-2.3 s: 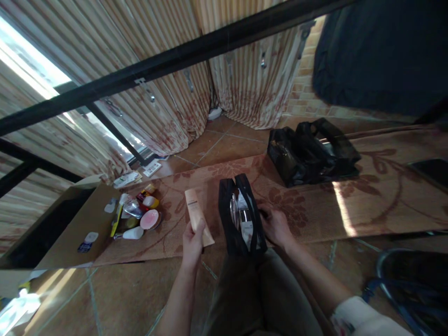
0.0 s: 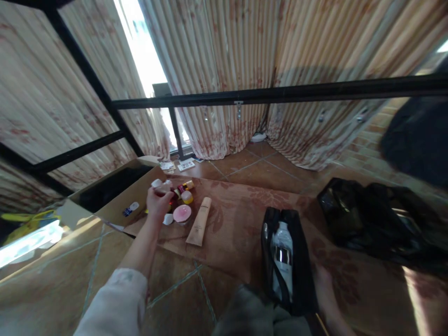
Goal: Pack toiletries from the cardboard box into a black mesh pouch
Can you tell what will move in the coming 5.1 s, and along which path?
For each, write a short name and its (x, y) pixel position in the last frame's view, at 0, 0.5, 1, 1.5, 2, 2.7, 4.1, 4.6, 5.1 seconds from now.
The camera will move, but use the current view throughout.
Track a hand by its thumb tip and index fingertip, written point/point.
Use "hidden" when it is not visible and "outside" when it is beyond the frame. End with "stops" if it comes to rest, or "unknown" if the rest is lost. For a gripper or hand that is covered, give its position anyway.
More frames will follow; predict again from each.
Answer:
red bottle with white cap: (163, 189) (214, 215) (218, 218) stops
black mesh pouch: (288, 259) (275, 252) (271, 249) (276, 255) (271, 257) (274, 262) hidden (284, 279) (287, 275)
left hand: (171, 194)/(163, 188) (220, 225)/(214, 211) (267, 226)/(264, 217) (286, 249)/(284, 238) (288, 252)/(288, 247) (290, 260)/(290, 261) unknown

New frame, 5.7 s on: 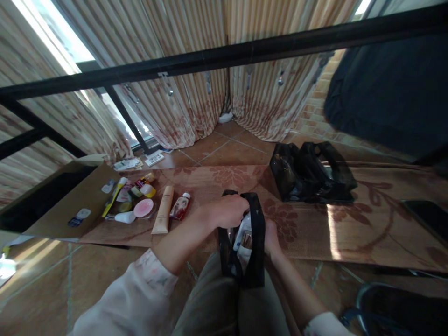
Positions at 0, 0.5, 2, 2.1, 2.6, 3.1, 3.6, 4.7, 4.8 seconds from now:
red bottle with white cap: (181, 206) (181, 206) (190, 204) (190, 196) (232, 192) (233, 191) (235, 196) stops
black mesh pouch: (242, 239) (233, 235) (235, 220) (233, 220) (233, 224) (234, 222) stops
left hand: (243, 215)/(245, 219) (221, 231)/(221, 205) (194, 200)/(191, 195) (195, 191)/(192, 189) (235, 199)/(238, 184) (233, 197)/(236, 186) (237, 204)/(236, 191) (215, 215)/(222, 210) (210, 218)/(220, 215)

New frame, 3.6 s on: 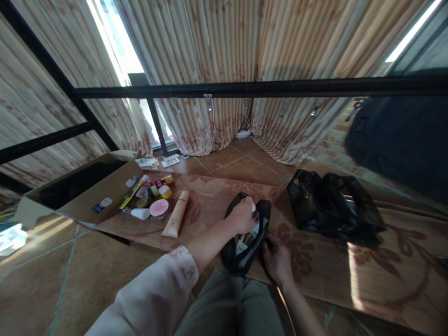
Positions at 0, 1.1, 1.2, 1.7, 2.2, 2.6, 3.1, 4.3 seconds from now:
black mesh pouch: (246, 236) (247, 237) (247, 237) (247, 237) (246, 239) (244, 244) (243, 247) (245, 239)
left hand: (253, 222)/(253, 208) (234, 229)/(238, 225) (228, 231)/(236, 229) (227, 272)/(237, 240) (241, 285)/(242, 245) (241, 291)/(242, 253) (237, 295)/(240, 258) (237, 280)/(237, 249)
right hand: (264, 242)/(258, 238) (263, 239)/(258, 236) (263, 239)/(258, 236) (261, 244)/(258, 239) (257, 264)/(253, 256) (255, 280)/(250, 267) (254, 299)/(249, 268) (254, 313)/(249, 272)

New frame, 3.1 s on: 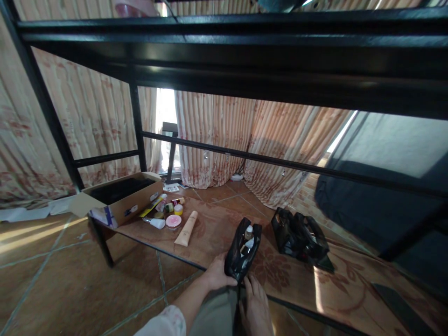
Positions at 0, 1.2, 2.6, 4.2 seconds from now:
black mesh pouch: (243, 250) (243, 248) (248, 246) (250, 244)
left hand: (237, 285)/(240, 259) (235, 281)/(237, 256) (237, 273)/(236, 263) (246, 277)/(241, 244)
right hand: (247, 305)/(243, 277) (248, 310)/(245, 277) (239, 280)/(238, 277) (269, 266)/(266, 266)

